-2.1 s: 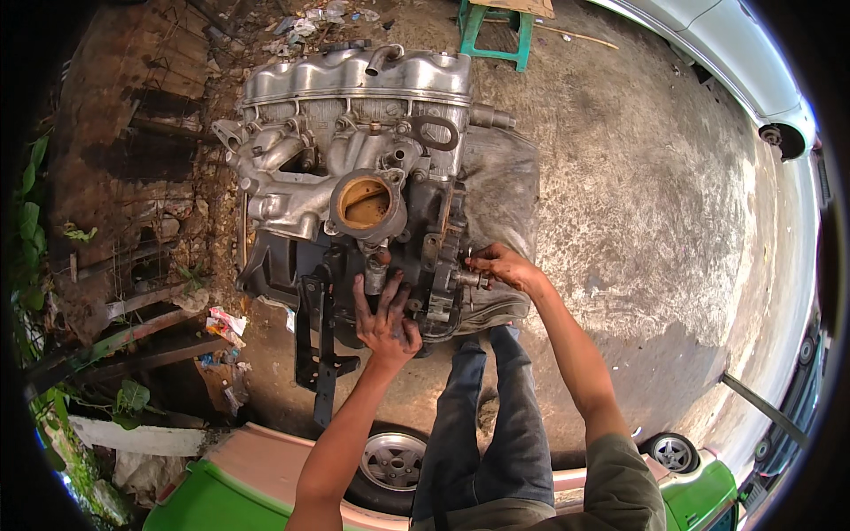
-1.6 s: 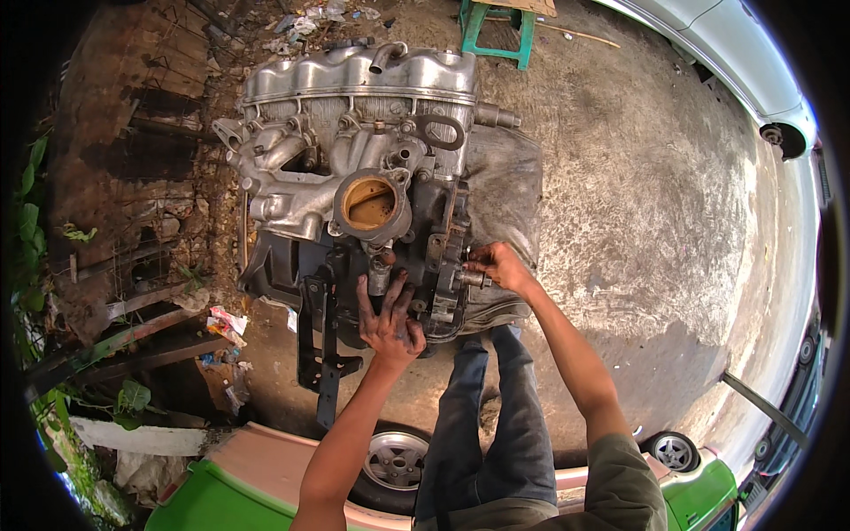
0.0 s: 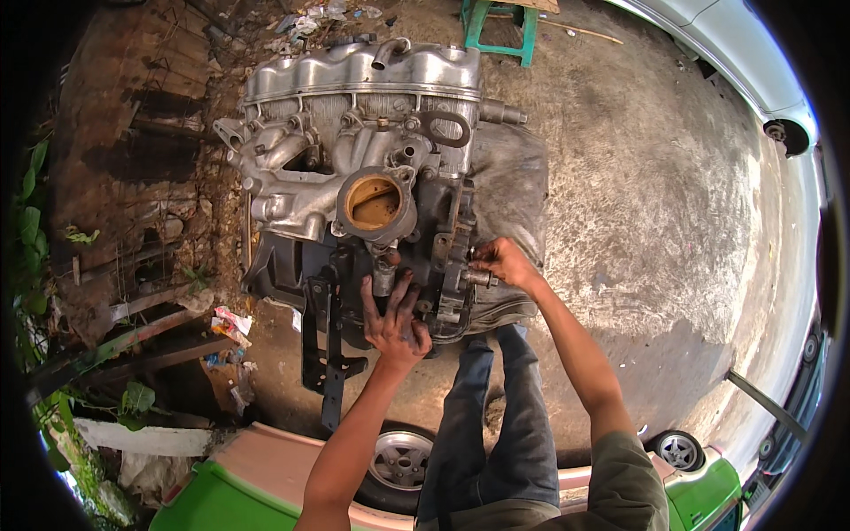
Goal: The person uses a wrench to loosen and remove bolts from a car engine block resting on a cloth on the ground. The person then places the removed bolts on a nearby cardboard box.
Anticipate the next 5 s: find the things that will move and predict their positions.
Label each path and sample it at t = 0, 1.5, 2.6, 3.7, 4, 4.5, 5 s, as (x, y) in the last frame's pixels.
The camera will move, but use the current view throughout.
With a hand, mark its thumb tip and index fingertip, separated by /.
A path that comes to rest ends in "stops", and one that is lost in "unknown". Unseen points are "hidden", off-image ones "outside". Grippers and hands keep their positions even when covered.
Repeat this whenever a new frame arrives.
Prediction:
right hand: (472, 267)/(476, 264) (475, 261)/(478, 256) (469, 247)/(473, 261) (467, 258)/(469, 258) (465, 257)/(472, 258) (472, 249)/(477, 261) (472, 259)/(476, 254)

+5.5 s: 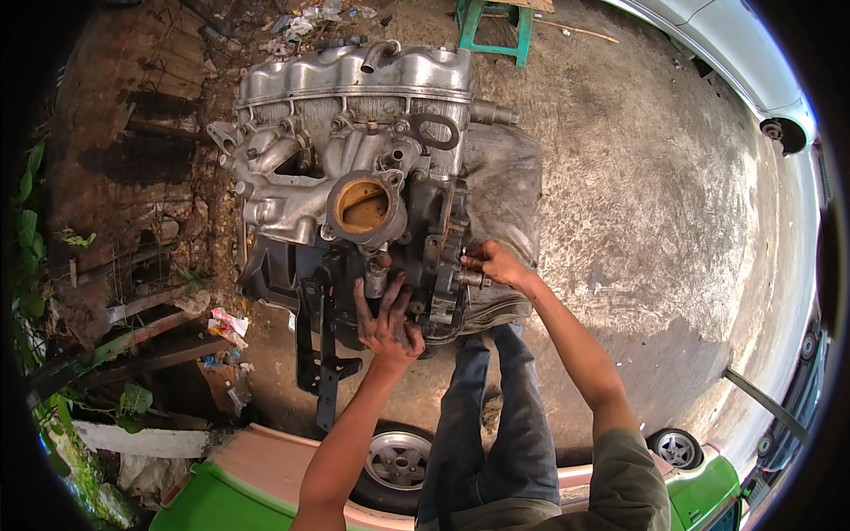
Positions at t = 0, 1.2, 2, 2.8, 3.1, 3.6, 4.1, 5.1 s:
left hand: (407, 316)/(406, 286) (407, 313)/(406, 283) (417, 299)/(404, 278) (383, 284)/(353, 264) stops
right hand: (460, 260)/(468, 260) (460, 251)/(470, 259) (485, 273)/(465, 251) (475, 276)/(464, 253) (473, 270)/(461, 255) (460, 255)/(467, 264) stops

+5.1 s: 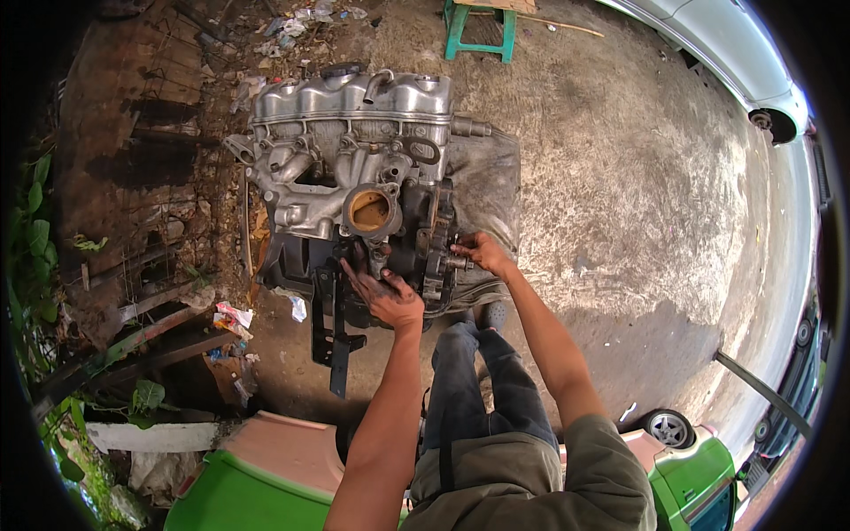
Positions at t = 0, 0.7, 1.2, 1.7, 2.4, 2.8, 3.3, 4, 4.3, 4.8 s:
right hand: (449, 248)/(457, 251) (447, 249)/(455, 247) (450, 248)/(455, 249) (451, 252)/(458, 244) (449, 250)/(457, 246) (469, 261)/(452, 238) (463, 251)/(454, 239) (476, 266)/(455, 241) (482, 269)/(455, 242) (469, 256)/(452, 241)

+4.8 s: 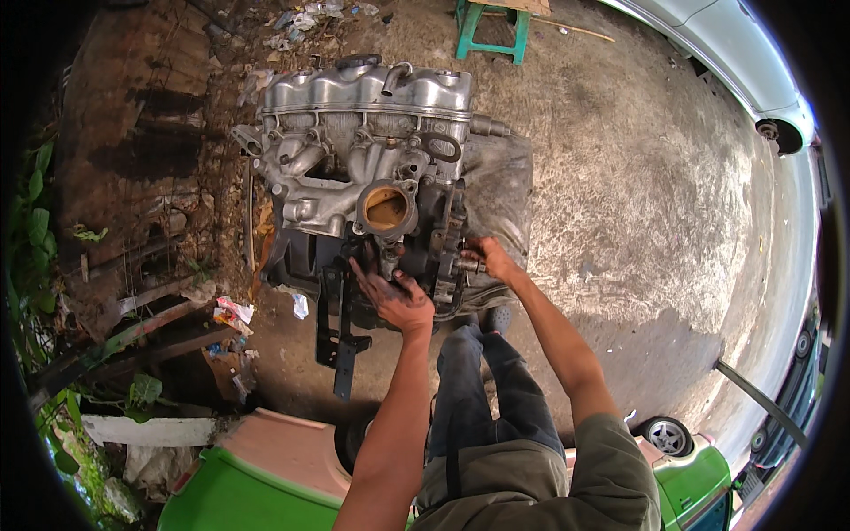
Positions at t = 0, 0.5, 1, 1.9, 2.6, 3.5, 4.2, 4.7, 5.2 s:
right hand: (478, 258)/(461, 243) (466, 253)/(459, 245) (459, 250)/(463, 252) (467, 246)/(472, 256) (458, 250)/(461, 250) (464, 247)/(464, 246) (460, 250)/(464, 249) (469, 255)/(466, 248) (460, 242)/(464, 247)

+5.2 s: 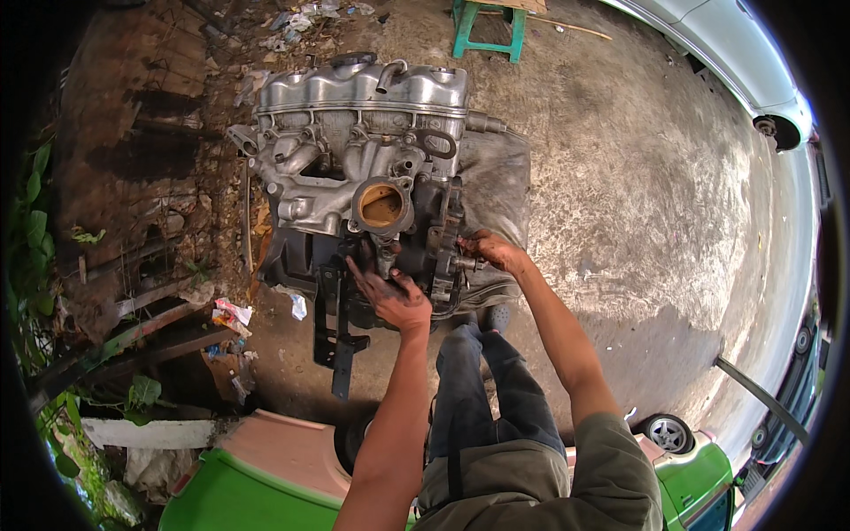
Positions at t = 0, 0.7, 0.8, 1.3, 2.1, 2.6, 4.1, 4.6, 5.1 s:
right hand: (458, 240)/(462, 246) (458, 256)/(460, 251) (457, 256)/(460, 250) (463, 244)/(462, 244) (457, 250)/(462, 250) (458, 250)/(458, 250) (477, 256)/(467, 247) (461, 253)/(462, 251) (463, 243)/(467, 254)

